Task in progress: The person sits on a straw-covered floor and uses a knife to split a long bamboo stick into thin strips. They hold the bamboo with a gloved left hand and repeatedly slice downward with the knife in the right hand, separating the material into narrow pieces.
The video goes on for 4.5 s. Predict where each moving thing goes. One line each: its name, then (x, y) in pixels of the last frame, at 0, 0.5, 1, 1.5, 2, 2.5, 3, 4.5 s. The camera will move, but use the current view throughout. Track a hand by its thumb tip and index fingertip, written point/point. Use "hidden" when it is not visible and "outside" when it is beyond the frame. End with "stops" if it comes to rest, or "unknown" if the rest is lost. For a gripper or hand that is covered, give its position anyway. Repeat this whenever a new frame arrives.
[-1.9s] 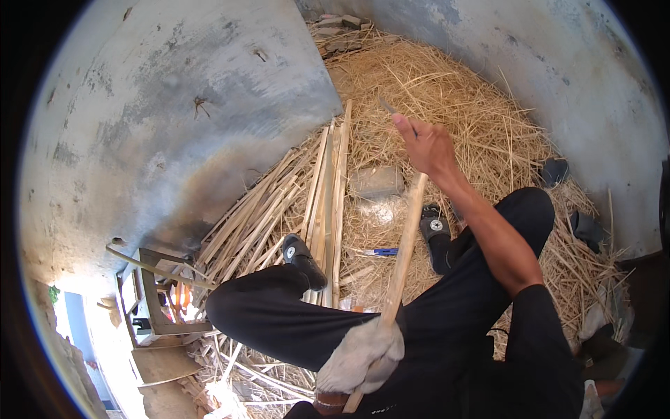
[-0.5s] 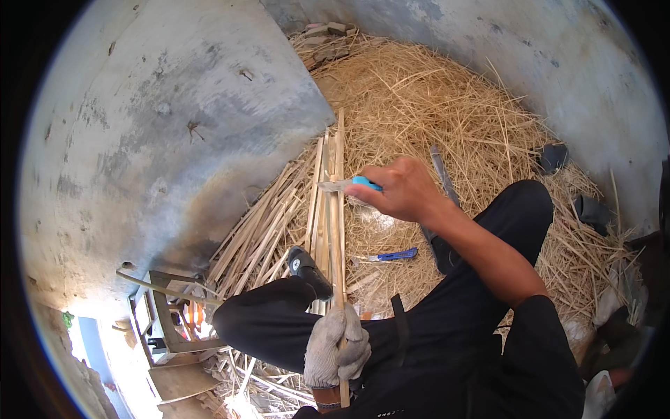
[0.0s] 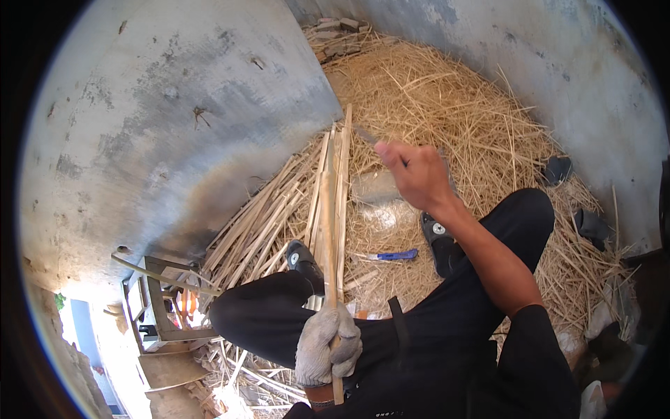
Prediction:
flat bamboo stick: (331, 274) (386, 286) (354, 261) (336, 218) (335, 221) (337, 225) (369, 232) (360, 239)
knife with light blue handle: (381, 146) (428, 111) (378, 158) (370, 136) (363, 145) (366, 144) (434, 83) (378, 205)
left hand: (327, 311)/(345, 331) (369, 328)/(373, 352) (347, 282)/(360, 305) (336, 251)/(339, 272) (329, 252)/(335, 271) (331, 255)/(337, 278) (364, 288)/(369, 316) (368, 262)/(381, 275)
right hand: (378, 150)/(398, 173) (414, 115)/(429, 145) (384, 171)/(383, 150) (379, 145)/(378, 134) (369, 150)/(376, 146) (369, 151)/(378, 147) (429, 90)/(436, 93) (374, 215)/(389, 204)

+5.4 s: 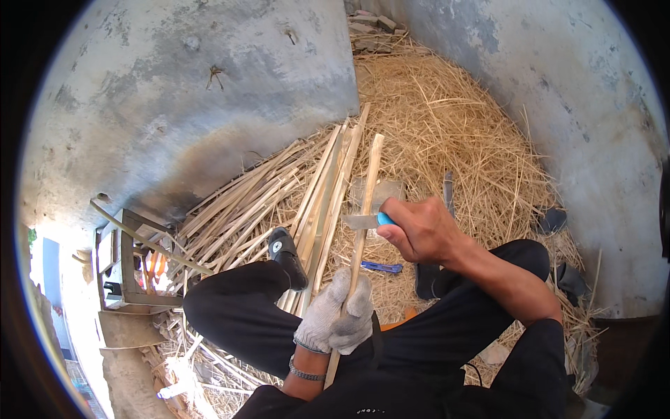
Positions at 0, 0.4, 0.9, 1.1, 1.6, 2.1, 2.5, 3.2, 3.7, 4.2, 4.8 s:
flat bamboo stick: (357, 255) (350, 254) (355, 266) (357, 268) (361, 268) (347, 267) (356, 268) (338, 267) (352, 270) (356, 274) (373, 287)
knife with light blue handle: (380, 219) (371, 204) (379, 222) (382, 225) (425, 161) (382, 199) (389, 199) (367, 202) (379, 226) (445, 136) (435, 128)
left hand: (340, 268)/(352, 304) (334, 255)/(350, 288) (338, 271)/(352, 307) (339, 276)/(351, 314) (343, 278)/(352, 323) (331, 270)/(334, 318) (337, 279)/(352, 320) (326, 275)/(341, 309) (350, 292)/(362, 309) (356, 301)/(365, 316) (368, 312)/(377, 328)
right hand: (376, 230)/(391, 218) (367, 214)/(391, 209) (379, 230)/(395, 221) (377, 240)/(392, 226) (422, 171)/(428, 180) (376, 211)/(397, 205) (389, 216)/(401, 199) (376, 198)/(398, 192) (379, 235)/(395, 226) (431, 144)/(444, 151) (428, 137)/(442, 144)

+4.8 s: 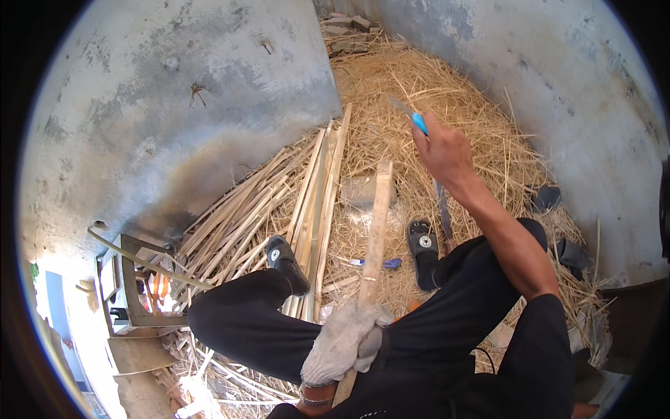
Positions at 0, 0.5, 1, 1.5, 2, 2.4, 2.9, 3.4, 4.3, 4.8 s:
flat bamboo stick: (370, 281) (356, 269) (354, 266) (350, 267) (347, 268) (359, 268) (362, 273) (354, 270) (350, 267) (351, 273)
knife with light blue handle: (416, 118) (369, 225) (378, 213) (416, 144) (376, 182) (380, 202) (391, 168) (424, 152) (370, 212) (405, 138)
left hand: (367, 306)/(379, 320) (355, 284)/(369, 301) (354, 290)/(367, 306) (353, 291)/(366, 311) (356, 282)/(365, 308) (354, 291)/(369, 315) (361, 297)/(370, 322) (352, 296)/(365, 323) (332, 288)/(347, 325) (342, 287)/(355, 318)
right hand: (409, 128)/(424, 134) (368, 230)/(357, 203) (372, 228)/(395, 211) (402, 157)/(421, 163) (375, 180)/(400, 178) (376, 216)/(401, 204) (384, 183)/(413, 178) (423, 163)/(429, 172) (370, 224)/(395, 212) (396, 149)/(413, 158)

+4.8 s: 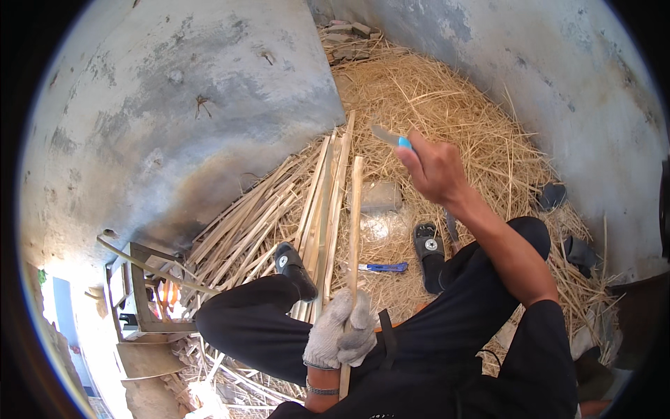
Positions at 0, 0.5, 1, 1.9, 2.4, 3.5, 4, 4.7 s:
flat bamboo stick: (353, 275) (381, 282) (359, 276) (363, 277) (366, 282) (345, 276) (355, 278) (355, 281)
knife with light blue handle: (401, 142) (431, 104) (380, 176) (388, 177) (408, 122) (369, 237) (401, 172) (408, 129)
left hand: (344, 290)/(357, 319) (348, 305)/(338, 315) (350, 302)/(363, 342) (370, 301)/(380, 315) (370, 305)/(376, 327) (329, 293)/(352, 315) (347, 294)/(364, 330) (341, 302)/(361, 335)
right hand: (392, 153)/(410, 161) (412, 114)/(427, 131) (389, 165)/(410, 162) (382, 192)/(406, 185) (402, 128)/(416, 142) (366, 246)/(385, 231) (389, 192)/(409, 189) (395, 147)/(413, 159)

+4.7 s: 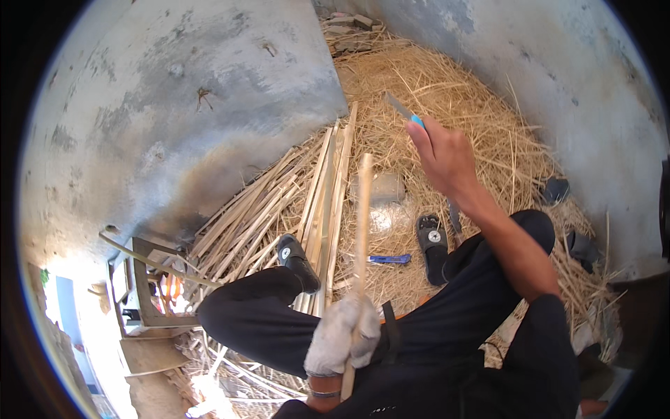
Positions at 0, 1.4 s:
knife with light blue handle: (415, 119) (385, 146)
left hand: (346, 293)/(365, 327) (357, 304)/(367, 338)
right hand: (402, 137)/(419, 149) (379, 172)/(402, 170)

